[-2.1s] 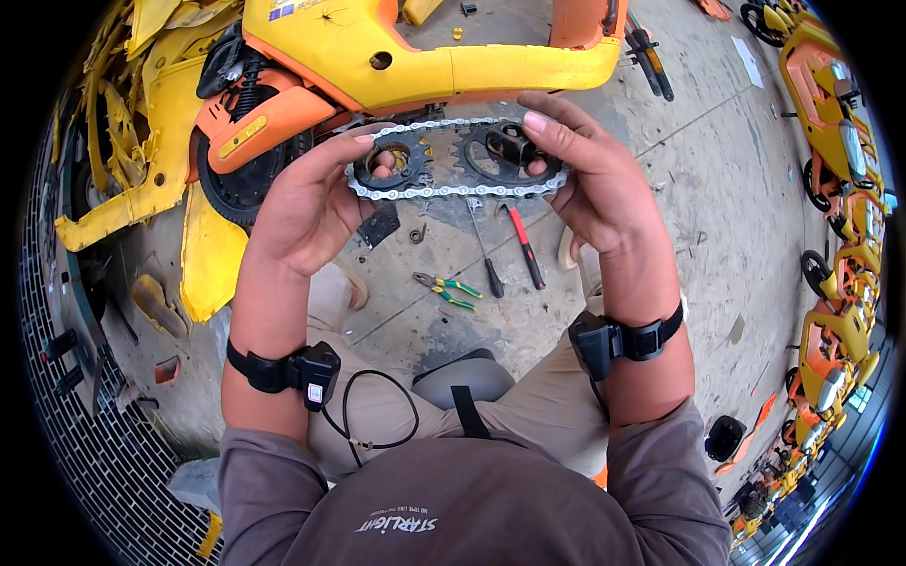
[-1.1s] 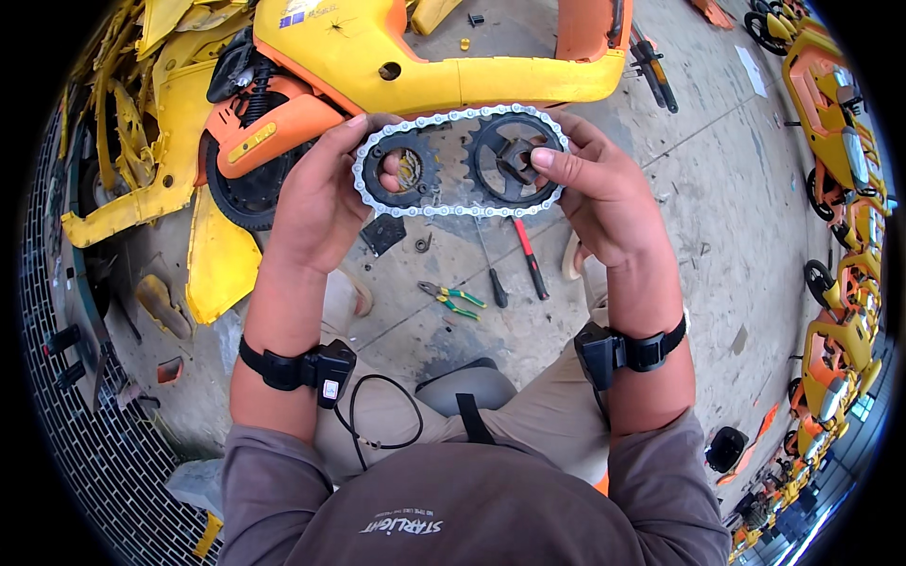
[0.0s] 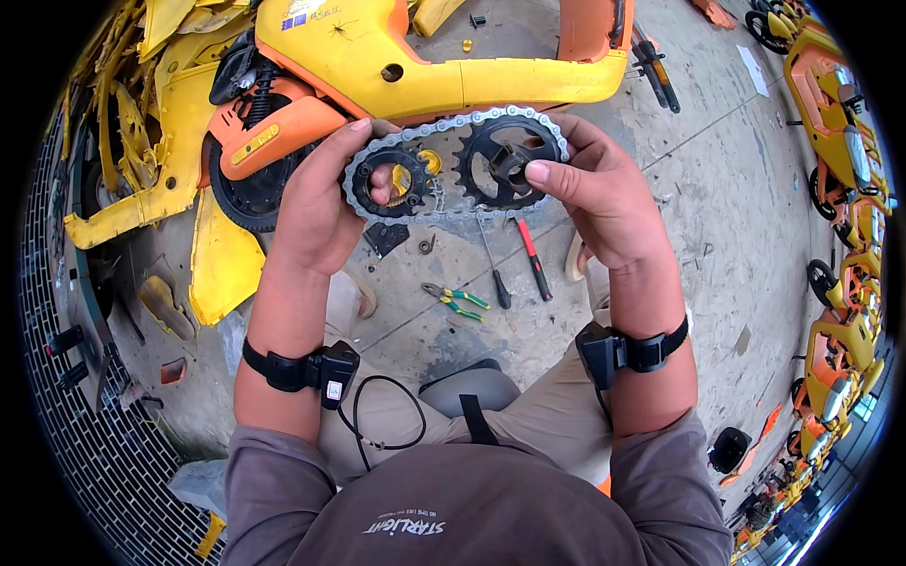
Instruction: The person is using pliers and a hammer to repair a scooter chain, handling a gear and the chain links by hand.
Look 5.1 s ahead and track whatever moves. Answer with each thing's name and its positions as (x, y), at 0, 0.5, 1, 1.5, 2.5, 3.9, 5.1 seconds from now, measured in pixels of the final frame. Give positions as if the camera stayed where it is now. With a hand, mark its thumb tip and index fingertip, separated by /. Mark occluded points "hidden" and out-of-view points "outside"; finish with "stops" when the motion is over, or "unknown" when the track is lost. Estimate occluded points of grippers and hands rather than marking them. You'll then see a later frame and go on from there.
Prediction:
silver roller chain loop: (453, 122) (454, 153) (445, 175) (450, 133) (481, 160) (449, 130) (453, 125)
large black sprocket: (508, 160) (508, 174) (501, 192) (512, 177) (541, 169) (512, 156) (517, 161)
small black freewheel gear: (389, 183) (383, 178) (380, 190) (395, 182) (465, 229) (412, 192) (408, 178)
left hand: (356, 121)/(392, 130) (330, 116)/(375, 133) (333, 117)/(374, 142) (356, 121)/(396, 135) (465, 201)/(477, 201) (399, 170)/(425, 151) (363, 140)/(422, 131)
right hand: (530, 171)/(521, 121) (521, 201)/(533, 153) (520, 206)/(529, 174) (541, 142)/(515, 144) (550, 149)/(540, 136) (523, 144)/(522, 120) (525, 154)/(532, 122)

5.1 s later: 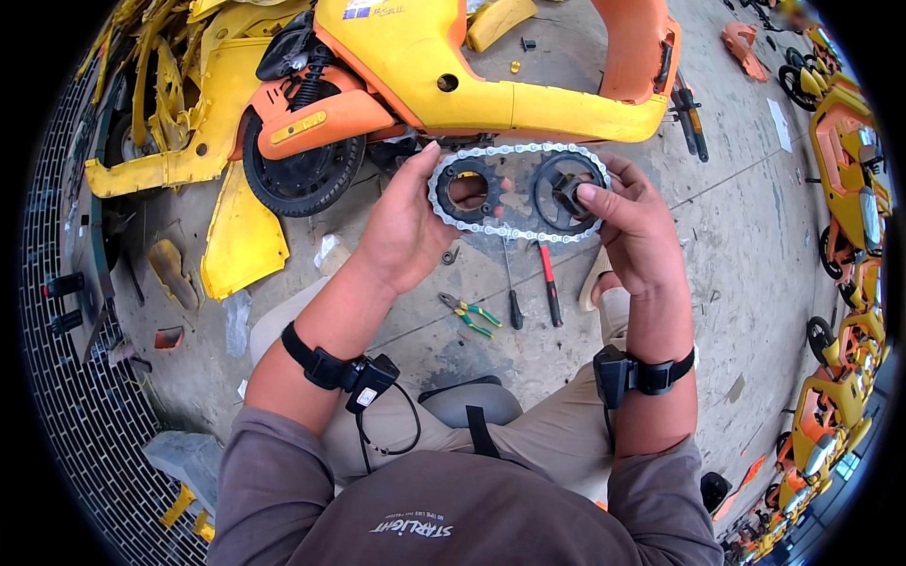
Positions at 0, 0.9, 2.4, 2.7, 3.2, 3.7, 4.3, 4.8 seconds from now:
large black sprocket: (569, 191) (570, 187) (555, 211) (548, 224) (558, 201) (567, 189) stops
small black freewheel gear: (469, 190) (470, 184) (469, 163) (468, 168) (465, 178) (466, 178) (468, 176) (468, 185)
left hand: (432, 144)/(488, 147) (453, 162)/(488, 158) (453, 182)/(467, 166) (454, 179)/(468, 166) (452, 171)/(467, 165) (451, 165)/(463, 171) (453, 167)/(455, 140) (460, 179)/(460, 137)
right hand: (582, 187)/(585, 157) (586, 184)/(587, 154) (562, 227)/(565, 171) (554, 243)/(555, 182) (567, 212)/(572, 172) (579, 198)/(576, 166) (584, 198)/(574, 173) (578, 198)/(575, 159)

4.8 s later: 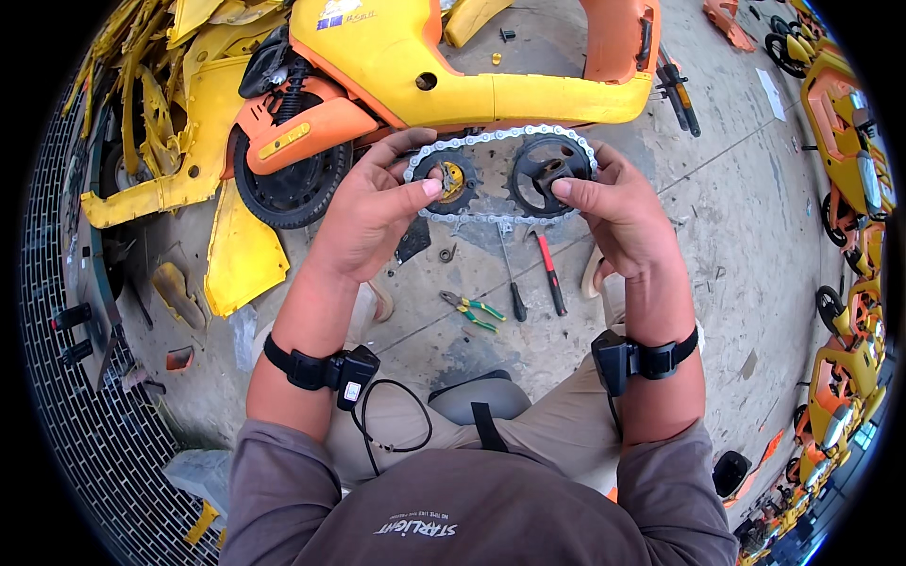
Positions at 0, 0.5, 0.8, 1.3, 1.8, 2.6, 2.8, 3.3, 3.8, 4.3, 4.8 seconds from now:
silver roller chain loop: (495, 134) (501, 133) (502, 130) (500, 132) (495, 136) (505, 203) (495, 204) (434, 218) (486, 201) (513, 164) (547, 110)
large black sprocket: (549, 175) (559, 168) (557, 169) (555, 171) (547, 170) (501, 216) (487, 216) (427, 229) (477, 241) (510, 203) (529, 198)
small black freewheel gear: (444, 181) (452, 184) (449, 183) (448, 182) (447, 187) (494, 190) (475, 205) (426, 210) (484, 207) (540, 178) (614, 147)
left hand: (434, 176)/(433, 135) (432, 178)/(435, 145) (432, 172)/(430, 140) (431, 174)/(434, 148) (434, 176)/(437, 156) (434, 158)/(482, 161) (453, 176)/(475, 181) (392, 174)/(417, 182) (446, 175)/(468, 177) (411, 142)/(431, 140) (502, 206)/(497, 137)
right hand: (556, 183)/(554, 144) (566, 175)/(558, 140) (569, 173)/(558, 146) (567, 172)/(557, 149) (559, 167)/(551, 153) (514, 174)/(481, 188) (502, 194)/(480, 214) (493, 202)/(489, 214) (486, 233)/(497, 213) (538, 187)/(555, 175) (628, 141)/(631, 119)

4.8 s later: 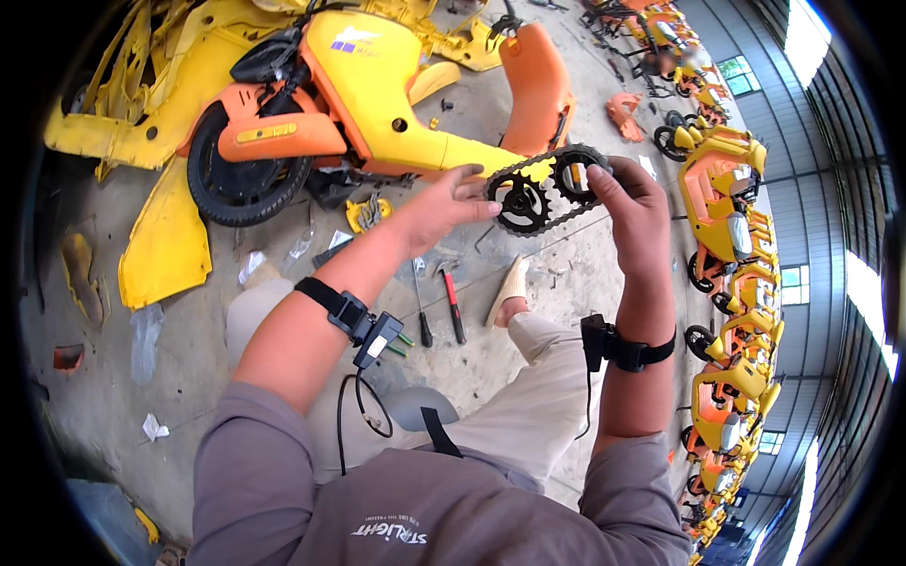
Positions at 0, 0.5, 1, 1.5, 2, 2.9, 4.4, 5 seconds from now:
silver roller chain loop: (541, 157) (540, 151) (501, 190) (492, 172) (483, 181) (485, 171) (479, 189) (465, 188)
large black sprocket: (518, 202) (505, 187) (462, 193) (459, 208) (449, 180) (452, 196) (450, 192) (434, 196)
small black freewheel gear: (579, 175) (582, 178) (514, 234) (527, 191) (494, 223) (510, 198) (490, 226) (483, 222)
left hand: (498, 206)/(482, 171) (507, 189)/(515, 181) (464, 194)/(461, 167) (463, 210)/(456, 181) (450, 178)/(448, 159) (455, 188)/(448, 179) (448, 187)/(445, 168) (432, 189)/(430, 176)
right hand: (591, 171)/(585, 166) (603, 174)/(586, 171) (519, 229)/(513, 221) (539, 189)/(524, 184) (497, 223)/(496, 217) (518, 196)/(506, 193) (495, 228)/(493, 219) (490, 224)/(487, 214)

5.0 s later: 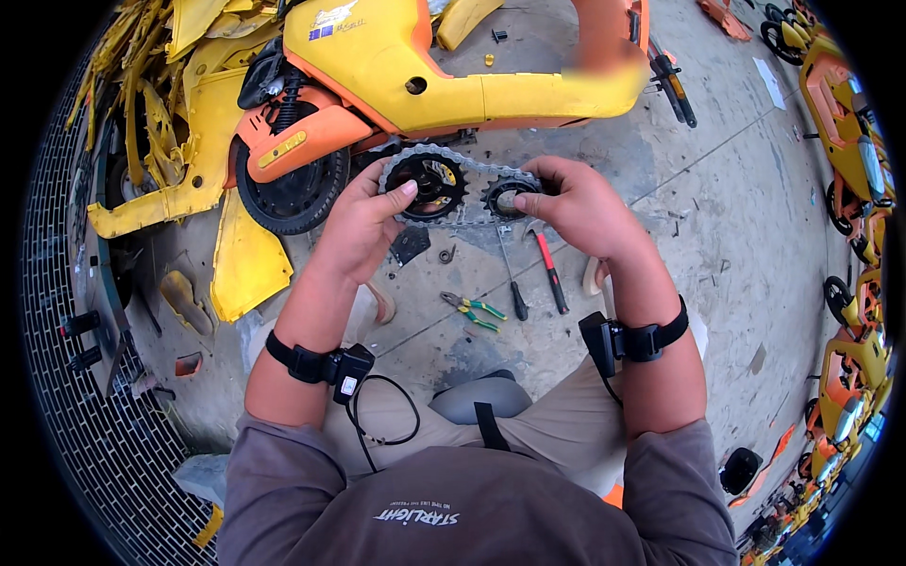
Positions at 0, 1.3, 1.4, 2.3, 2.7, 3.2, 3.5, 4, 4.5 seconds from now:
left hand: (413, 182)/(420, 159) (418, 178)/(427, 162) (418, 179)/(427, 164) (417, 171)/(428, 161) (405, 156)/(432, 161) (392, 150)/(429, 153) stops

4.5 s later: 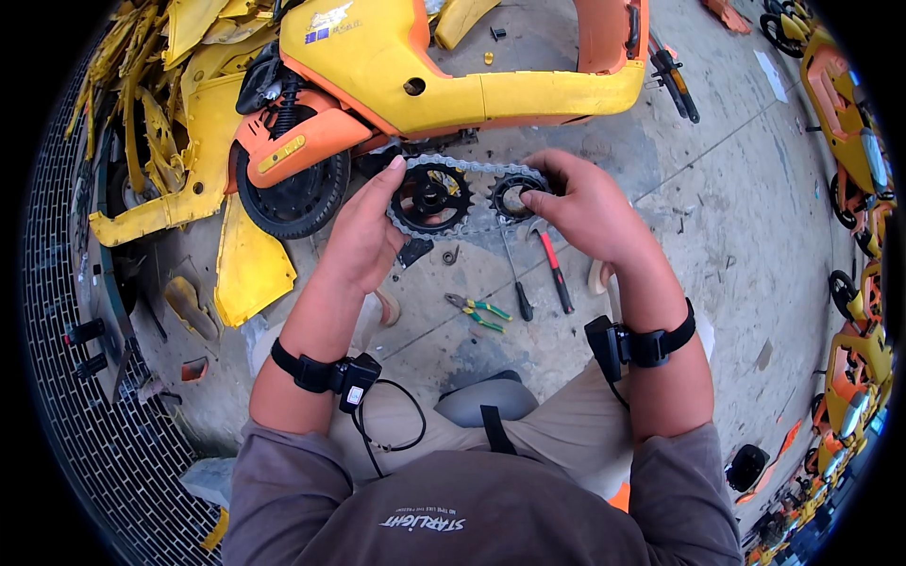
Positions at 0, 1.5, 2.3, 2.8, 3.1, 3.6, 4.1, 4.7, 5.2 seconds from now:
silver roller chain loop: (474, 166) (473, 156) (469, 158) (469, 158) (468, 159) (468, 163) (461, 157) (432, 164) (411, 172)
large black sprocket: (430, 197) (427, 191) (423, 190) (422, 190) (424, 192) (424, 194) (428, 188) (409, 186) (412, 199)
small black freewheel gear: (520, 198) (518, 198) (512, 201) (512, 199) (511, 199) (510, 199) (506, 190) (463, 203) (453, 229)
left hand: (395, 159)/(430, 160) (402, 161)/(426, 169) (391, 159)/(418, 165) (392, 161)/(420, 163) (393, 165)/(420, 162) (392, 163)/(420, 166) (402, 167)/(422, 166) (399, 180)/(405, 170) (410, 202)/(406, 194)
right hand: (529, 197)/(527, 172) (525, 197)/(524, 172) (521, 200)/(518, 176) (522, 198)/(519, 174) (522, 198)/(520, 174) (524, 198)/(517, 170) (485, 208)/(497, 153) (455, 211)/(464, 177) (445, 231)/(449, 202)

